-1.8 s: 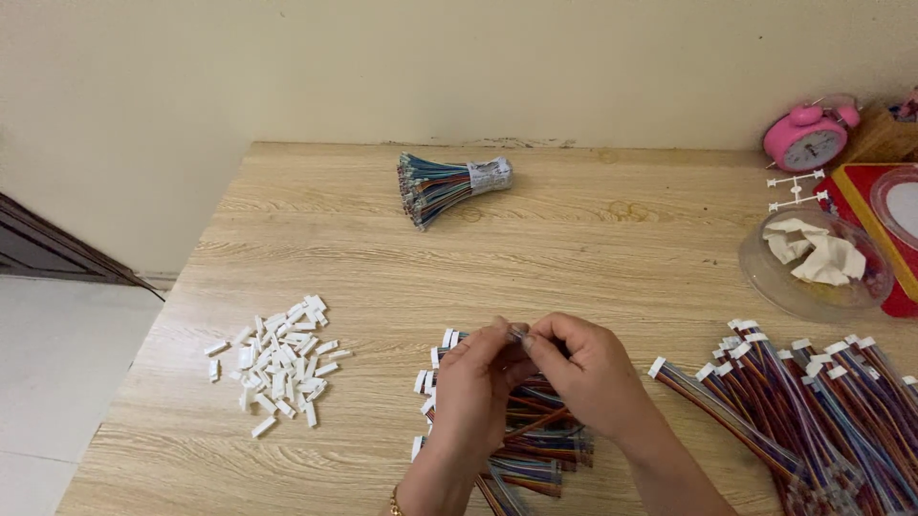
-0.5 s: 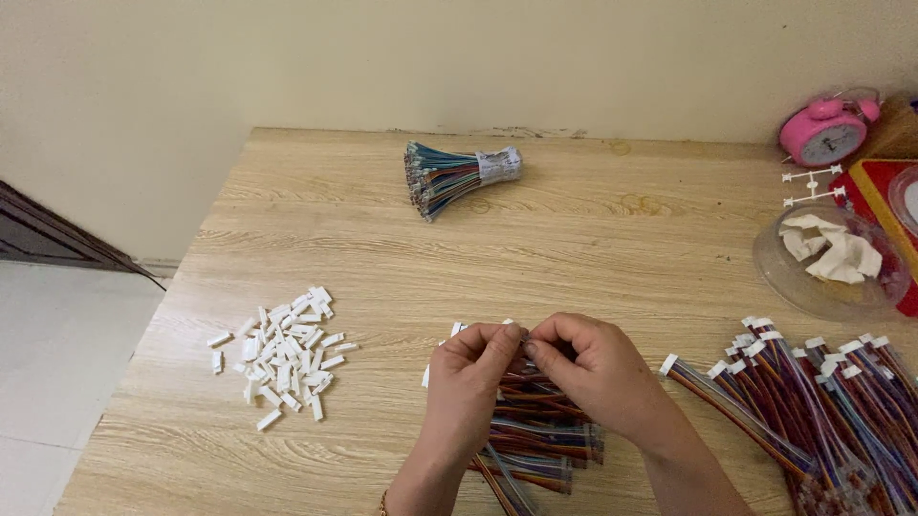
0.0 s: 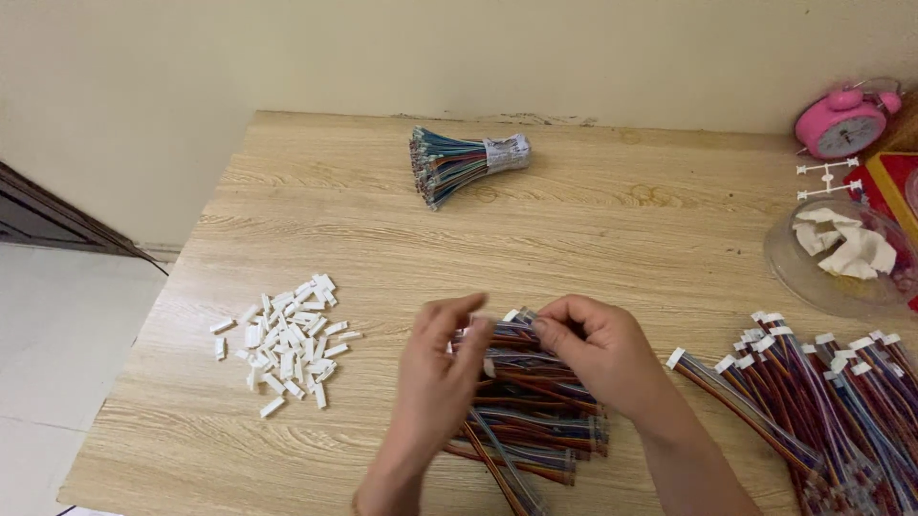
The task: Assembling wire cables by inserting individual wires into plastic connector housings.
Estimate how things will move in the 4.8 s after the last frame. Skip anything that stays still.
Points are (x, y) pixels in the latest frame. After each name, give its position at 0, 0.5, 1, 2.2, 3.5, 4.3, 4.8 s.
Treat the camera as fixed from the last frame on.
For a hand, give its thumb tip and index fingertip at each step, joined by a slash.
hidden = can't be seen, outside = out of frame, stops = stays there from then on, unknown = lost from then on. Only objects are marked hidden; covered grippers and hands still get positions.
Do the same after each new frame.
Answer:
ribbon cable with white connector: (559, 365) (570, 362) (559, 367) (586, 361) stops
left hand: (485, 327)/(491, 314) (481, 360)/(491, 360) (482, 334)/(492, 345) (489, 334)/(501, 341) (502, 343)/(514, 338) (502, 349)/(516, 341) (507, 354)/(519, 345)
right hand: (539, 330)/(536, 332) (556, 314)/(547, 321) (523, 348)/(528, 356) (520, 351)/(535, 352) (527, 351)/(542, 351) (528, 350)/(534, 354) (534, 357)/(541, 356)

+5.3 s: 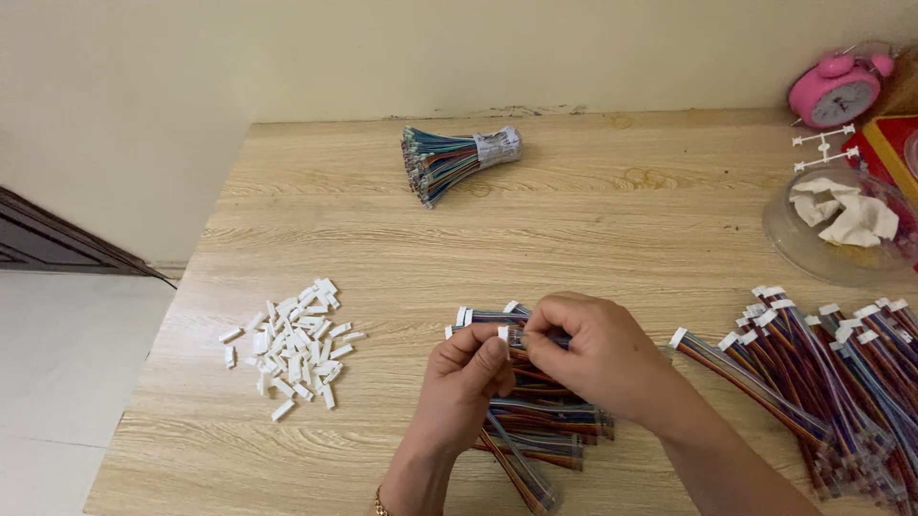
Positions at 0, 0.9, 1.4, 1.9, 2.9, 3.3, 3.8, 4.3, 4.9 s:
ribbon cable with white connector: (588, 348) (597, 347) (602, 344) (599, 339) (570, 350) (567, 347) (583, 344) (565, 355) (565, 346)
left hand: (500, 340)/(513, 336) (508, 339)/(519, 331) (517, 339)/(528, 331) (513, 331)/(521, 327) (495, 331)/(503, 332) (485, 326)/(494, 330) (498, 338)/(505, 335) (486, 322)/(496, 329) (491, 327)/(497, 330)
right hand: (526, 342)/(536, 343) (531, 339)/(542, 338) (538, 335)/(547, 333) (530, 332)/(540, 327) (518, 339)/(522, 342) stops

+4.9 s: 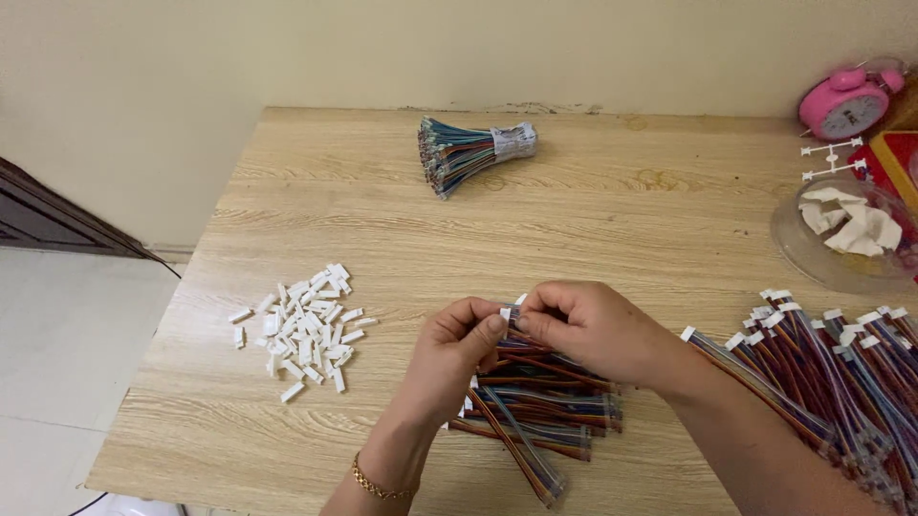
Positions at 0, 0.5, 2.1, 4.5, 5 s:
ribbon cable with white connector: (574, 341) (550, 331) (557, 322) hidden hidden
pile of cables with white connectors: (544, 394) (544, 394) (544, 394) (870, 373) (843, 354)
left hand: (501, 319)/(506, 322) (472, 307)/(481, 305) (494, 320)/(502, 313) (491, 374)/(493, 326) (488, 179)/(482, 115)
right hand: (522, 324)/(529, 330) (567, 355)/(583, 351) (510, 336)/(527, 335) (828, 379)/outside (552, 331)/(545, 268)

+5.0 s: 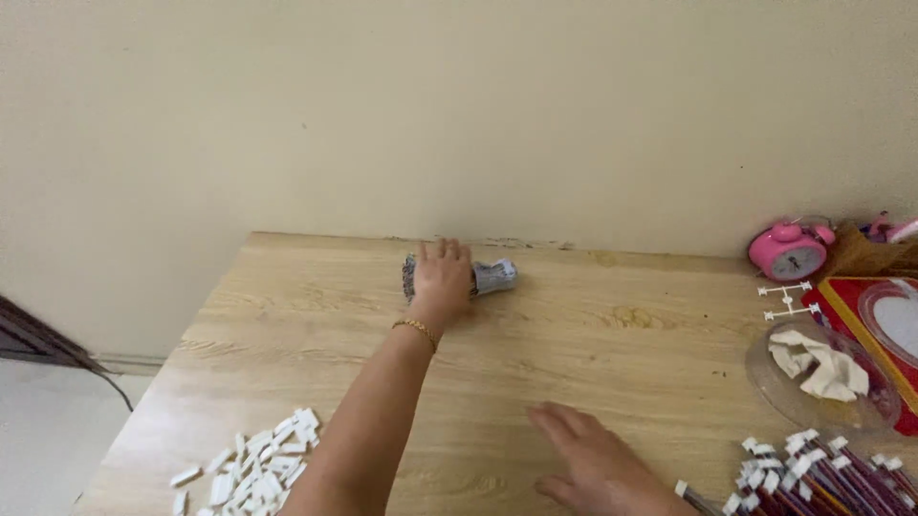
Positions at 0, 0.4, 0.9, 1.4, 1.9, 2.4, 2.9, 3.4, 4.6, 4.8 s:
bundle of multicolored wires: (448, 278) (434, 263) (463, 461) (393, 501) (465, 485) (465, 463) outside outside outside outside
printed paper wrapper: (493, 275) (474, 243) (457, 363) (380, 426) (462, 417) (461, 384) (528, 439) (527, 504) outside outside
yellow rubber band: hidden hidden hidden (381, 428) (463, 416) (463, 381) (525, 426) (527, 480) (524, 496) (520, 501)
yellow rubber band: hidden hidden hidden (496, 280) (499, 287) (618, 286) (621, 308) stops
left hand: (471, 304)/(464, 242) (444, 278)/(430, 255) (467, 440)/(464, 403) (402, 508)/(395, 467) (477, 499)/(474, 462) (485, 455)/(478, 429) outside/(512, 440) outside/(515, 502) outside outside
right hand: (547, 488)/(534, 409) (640, 429)/(647, 394) (562, 401)/(555, 377) (494, 319)/(505, 292) (489, 300)/(496, 272) (586, 289)/(594, 276) (542, 442)/(553, 433) (551, 491)/(567, 482) (543, 504)/(556, 493) (542, 512)/(556, 500)

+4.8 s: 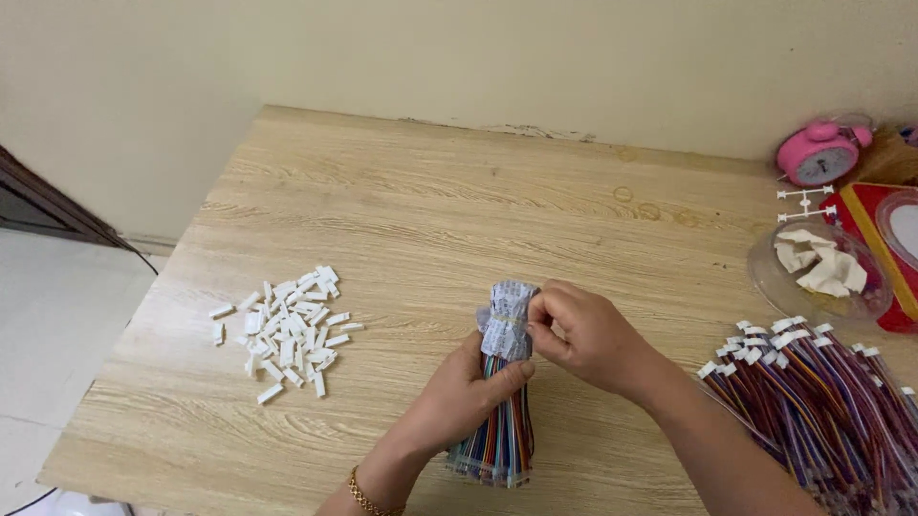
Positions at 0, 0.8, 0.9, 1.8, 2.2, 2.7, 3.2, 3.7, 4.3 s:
bundle of multicolored wires: (499, 393) (497, 387) (499, 387) (489, 392) (499, 396) (472, 387) (461, 395) (464, 356) (518, 318)
printed paper wrapper: (508, 320) (507, 315) (510, 314) (497, 319) (504, 318) (510, 328) (470, 323) (481, 295) (504, 253)
yellow rubber band: (512, 321) (513, 318) (515, 317) (505, 318) (512, 320) (527, 346) (512, 353) (589, 216) hidden
left hand: (528, 365)/(516, 346) (528, 366)/(500, 343) (530, 367)/(498, 348) (514, 368)/(509, 355) (524, 364)/(514, 352) (507, 374)/(479, 304) (484, 378)/(478, 323) (490, 348)/(489, 304) (519, 298)/(517, 270)
right hand: (530, 332)/(543, 325) (531, 332)/(535, 320) (531, 333)/(537, 321) (525, 324)/(534, 317) (524, 326)/(538, 321) (533, 373)/(534, 360) (532, 364)/(521, 357) (585, 219)/(589, 223) (590, 245)/(581, 236)

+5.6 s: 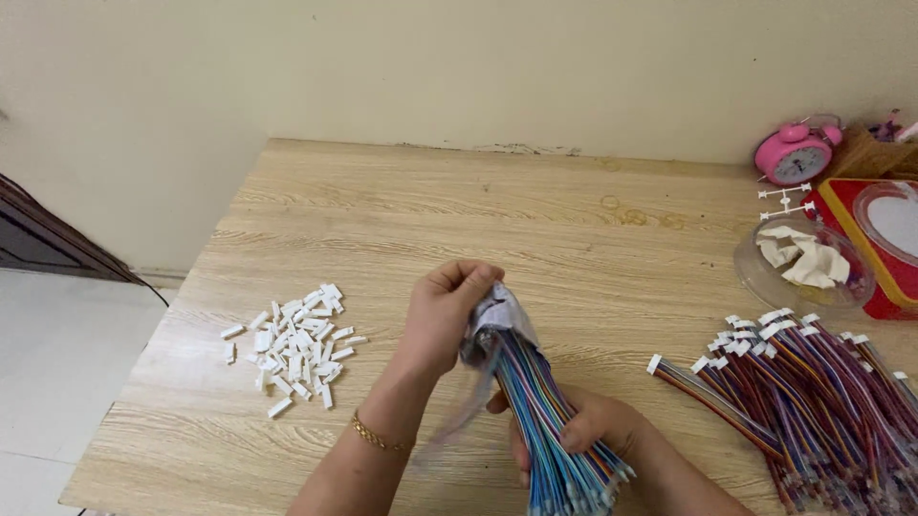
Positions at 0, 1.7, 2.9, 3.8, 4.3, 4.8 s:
bundle of multicolored wires: (542, 411) (504, 255) (528, 253) stops
multicolored ribbon cable without connector: hidden hidden (540, 335) (496, 348) (499, 347) (542, 354)
right hand: (566, 440)/(494, 403) (539, 254)/(546, 217) (583, 335)/(582, 327) (559, 355)/(557, 336) (562, 359)/(553, 363) (606, 362)/(599, 375)

